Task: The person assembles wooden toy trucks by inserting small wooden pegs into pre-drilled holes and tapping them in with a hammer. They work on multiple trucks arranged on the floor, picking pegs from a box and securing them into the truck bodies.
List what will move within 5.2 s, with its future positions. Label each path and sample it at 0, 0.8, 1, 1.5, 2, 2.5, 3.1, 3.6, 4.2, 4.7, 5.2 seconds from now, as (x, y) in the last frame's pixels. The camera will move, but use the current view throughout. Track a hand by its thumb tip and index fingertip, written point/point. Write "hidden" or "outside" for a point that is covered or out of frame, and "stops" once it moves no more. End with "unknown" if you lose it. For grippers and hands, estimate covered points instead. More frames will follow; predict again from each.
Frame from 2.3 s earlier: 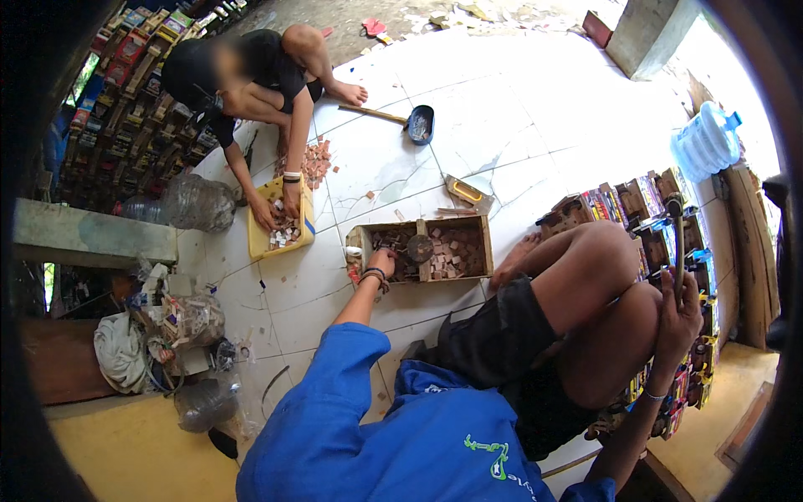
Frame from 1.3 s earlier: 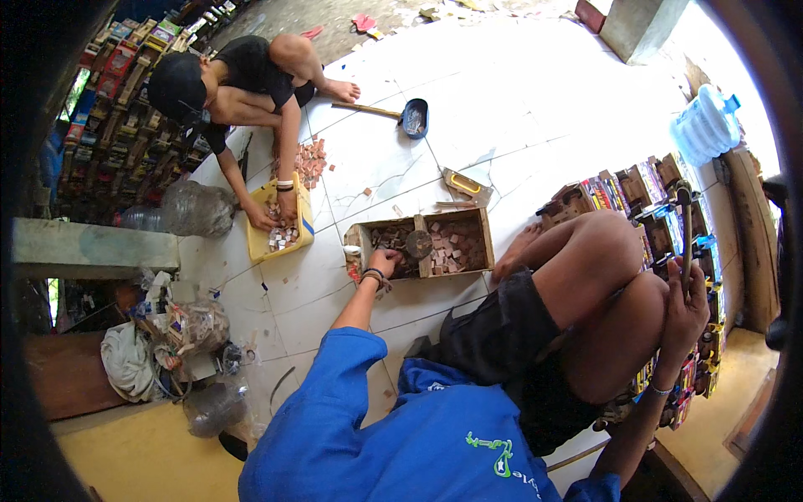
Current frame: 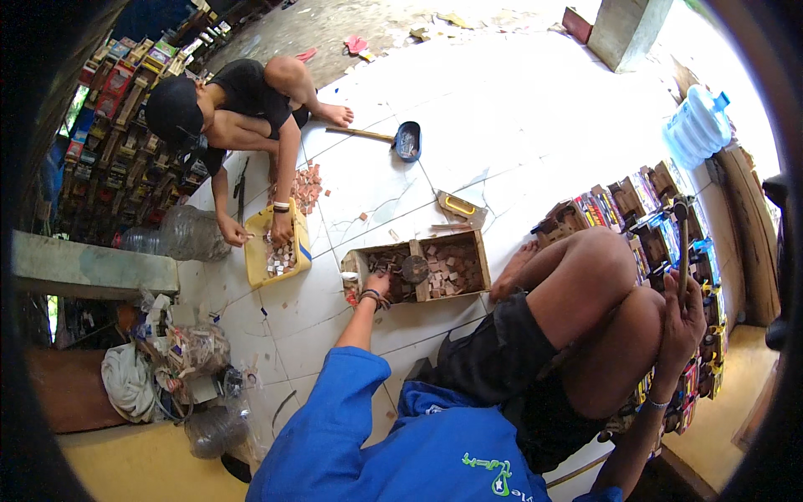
wooden-handled hammer: (683, 248) (681, 254) (678, 252) (671, 247) (674, 261) (735, 305) (703, 247) (673, 286) (665, 269) (668, 234) (662, 217)
small wooden peg piece: hidden hidden hidden hidden (669, 283) (719, 306) (696, 214) (659, 206) (661, 204) (660, 205) hidden
left hand: (392, 270)/(388, 277) (390, 287)/(384, 282) (387, 287)/(379, 282) (406, 252)/(413, 259) (657, 285)/(657, 286) (690, 258)/(684, 281) (690, 210)/(679, 205) (648, 208)/(640, 202) (654, 213)/(644, 205) (649, 211)/(646, 208) (648, 210)/(644, 208)
right hand: (674, 282)/(675, 276) (670, 281)/(672, 275) (669, 281)/(673, 274) (666, 280)/(672, 274) (668, 298)/(674, 287) (714, 316)/(710, 315) (689, 264)/(690, 260) (664, 294)/(662, 293) (658, 282)/(658, 280) (667, 258)/(668, 254) (656, 252)/(672, 226)

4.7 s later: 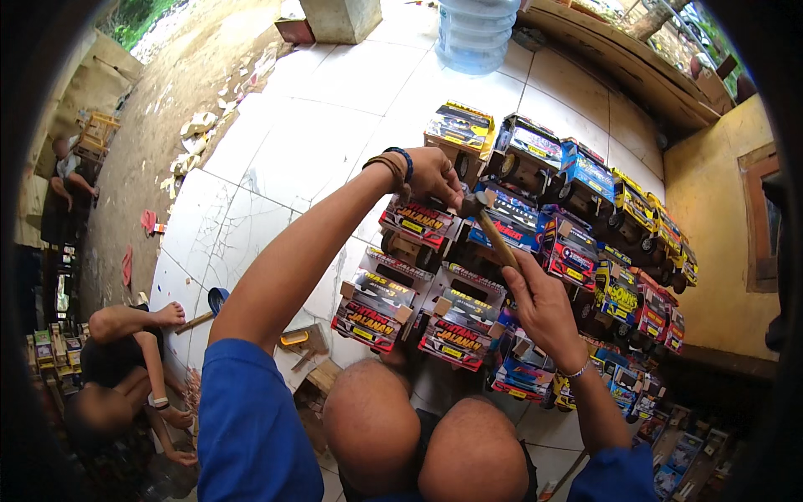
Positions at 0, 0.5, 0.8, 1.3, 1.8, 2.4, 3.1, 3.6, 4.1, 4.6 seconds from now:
wooden-handled hammer: (493, 233) (469, 219) (467, 214) (466, 218) (465, 226) (571, 188) (575, 214) (575, 182) (606, 238) (587, 261)
small wooden peg piece: (462, 195) hidden hidden hidden hidden hidden hidden hidden (449, 205) (449, 205)
small wooden peg piece: hidden hidden hidden hidden hidden hidden (552, 239) (562, 247) (540, 215) (534, 219)
left hand: (457, 206)/(454, 200) (457, 201)/(455, 198) (460, 208)/(454, 201) (461, 209)/(456, 200) (458, 205)/(455, 196) (521, 117)/(538, 200) (546, 222)/(533, 244) (549, 244)/(557, 241) (532, 217)/(524, 210) (533, 222)/(523, 213)
right hand: (509, 273)/(511, 257) (492, 268)/(490, 223) (491, 269)/(485, 224) (489, 274)/(483, 229) (490, 273)/(487, 230) (538, 254)/(543, 221) (562, 265)/(557, 255) (572, 248)/(560, 237) (591, 269)/(581, 277) (574, 295)/(567, 302)

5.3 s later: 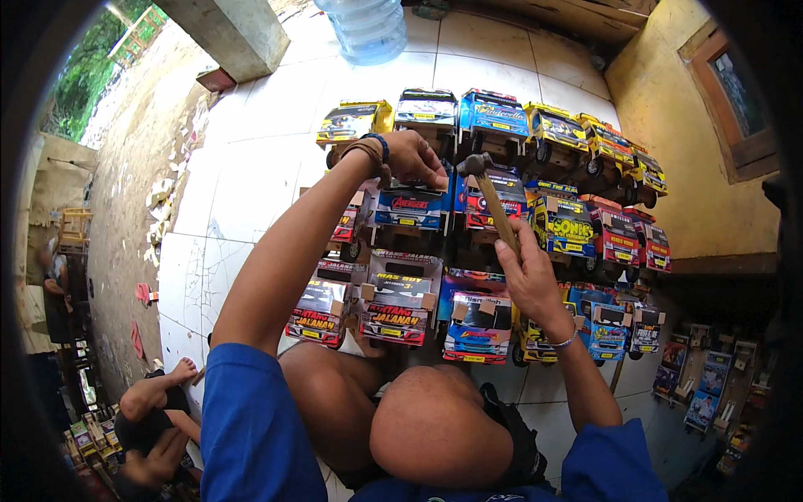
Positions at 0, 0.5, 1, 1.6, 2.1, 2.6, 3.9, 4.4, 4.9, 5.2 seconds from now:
wooden-handled hammer: (493, 203) (464, 199) (449, 206) (489, 191) (501, 151) (568, 170) (567, 225) (554, 225) (543, 218) (535, 219)
small wooden peg piece: hidden hidden hidden hidden hidden (529, 178) (521, 194) stops
left hand: (444, 185)/(438, 180) (435, 184)/(435, 179) (438, 185)/(438, 181) (451, 159)/(445, 156) (502, 134)/(515, 173) (521, 177)/(524, 179) (526, 197)/(510, 183) stops
right hand: (502, 241)/(503, 226) (486, 245)/(487, 201) (482, 250)/(467, 210) (498, 234)/(509, 190) (482, 212)/(492, 196) (546, 187)/(534, 199) (552, 261)/(549, 256) (554, 262)/(557, 244) (553, 262)/(558, 225) (551, 263)/(550, 226)

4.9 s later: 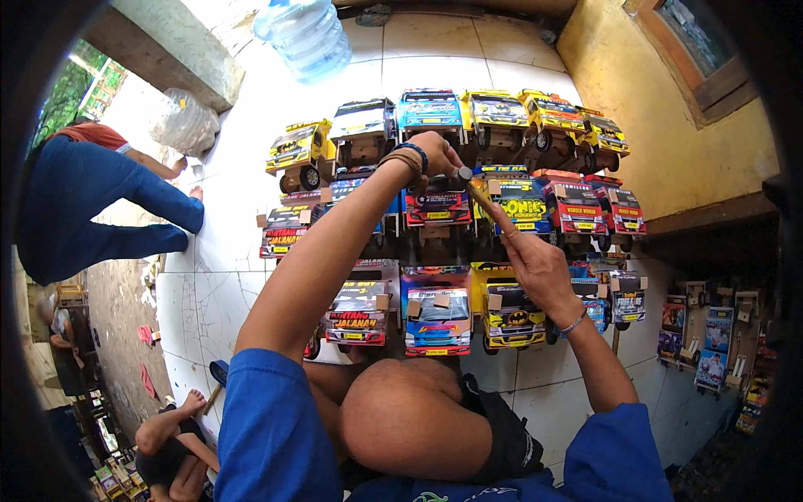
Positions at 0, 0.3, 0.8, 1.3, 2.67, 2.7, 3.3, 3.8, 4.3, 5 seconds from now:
wooden-handled hammer: (486, 203) (479, 205) (484, 204) (484, 203) (485, 209) (477, 207) (520, 191) (550, 174) (582, 177) (593, 232)
small wooden peg piece: hidden hidden hidden hidden hidden hidden hidden hidden (562, 187) (536, 188)
left hand: (466, 181)/(458, 172) (467, 183)/(458, 174) (468, 183)/(459, 173) (467, 181)/(457, 172) (468, 179)/(460, 171) (468, 179)/(460, 171) (467, 174)/(459, 165) (533, 146)/(545, 159) (555, 182)/(552, 174) (534, 188)/(528, 181)
right hand: (507, 245)/(500, 207) (506, 246)/(493, 209) (508, 244)/(497, 209) (508, 243)/(497, 208) (511, 243)/(492, 209) (511, 243)/(490, 209) (534, 235)/(537, 196) (524, 219)/(536, 207) (554, 203)/(551, 200) (574, 254)/(576, 244)

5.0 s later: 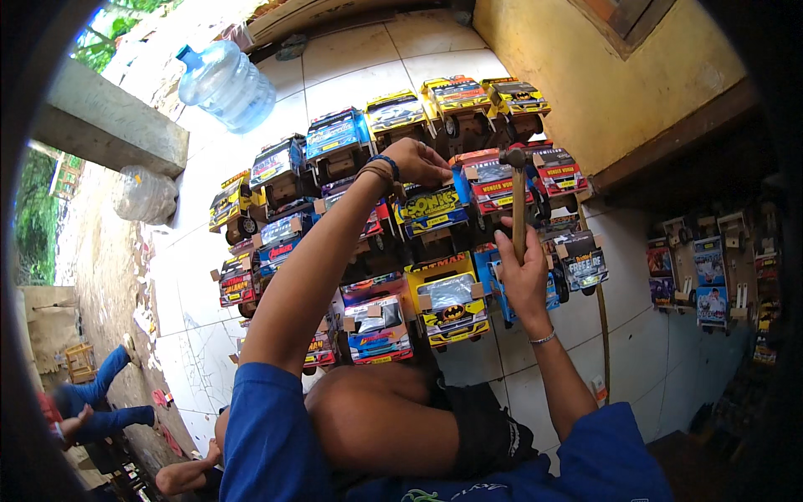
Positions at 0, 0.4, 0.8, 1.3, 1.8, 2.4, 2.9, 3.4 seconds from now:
wooden-handled hammer: (518, 205) (513, 202) (502, 202) (476, 200) (470, 200) (502, 190) (357, 362) (377, 332)
left hand: (450, 177)/(446, 172) (452, 178)/(448, 174) (454, 178)/(448, 176) (444, 181)/(445, 174) (451, 180)/(446, 173) (446, 168)/(437, 160) (245, 406)/(252, 407) (336, 433)/(336, 429)
right hand: (501, 234)/(504, 222) (505, 234)/(511, 214) (510, 236)/(515, 198) (504, 242)/(490, 204) (505, 235)/(485, 203) (507, 242)/(519, 191) (389, 389)/(365, 359) (401, 371)/(395, 321)

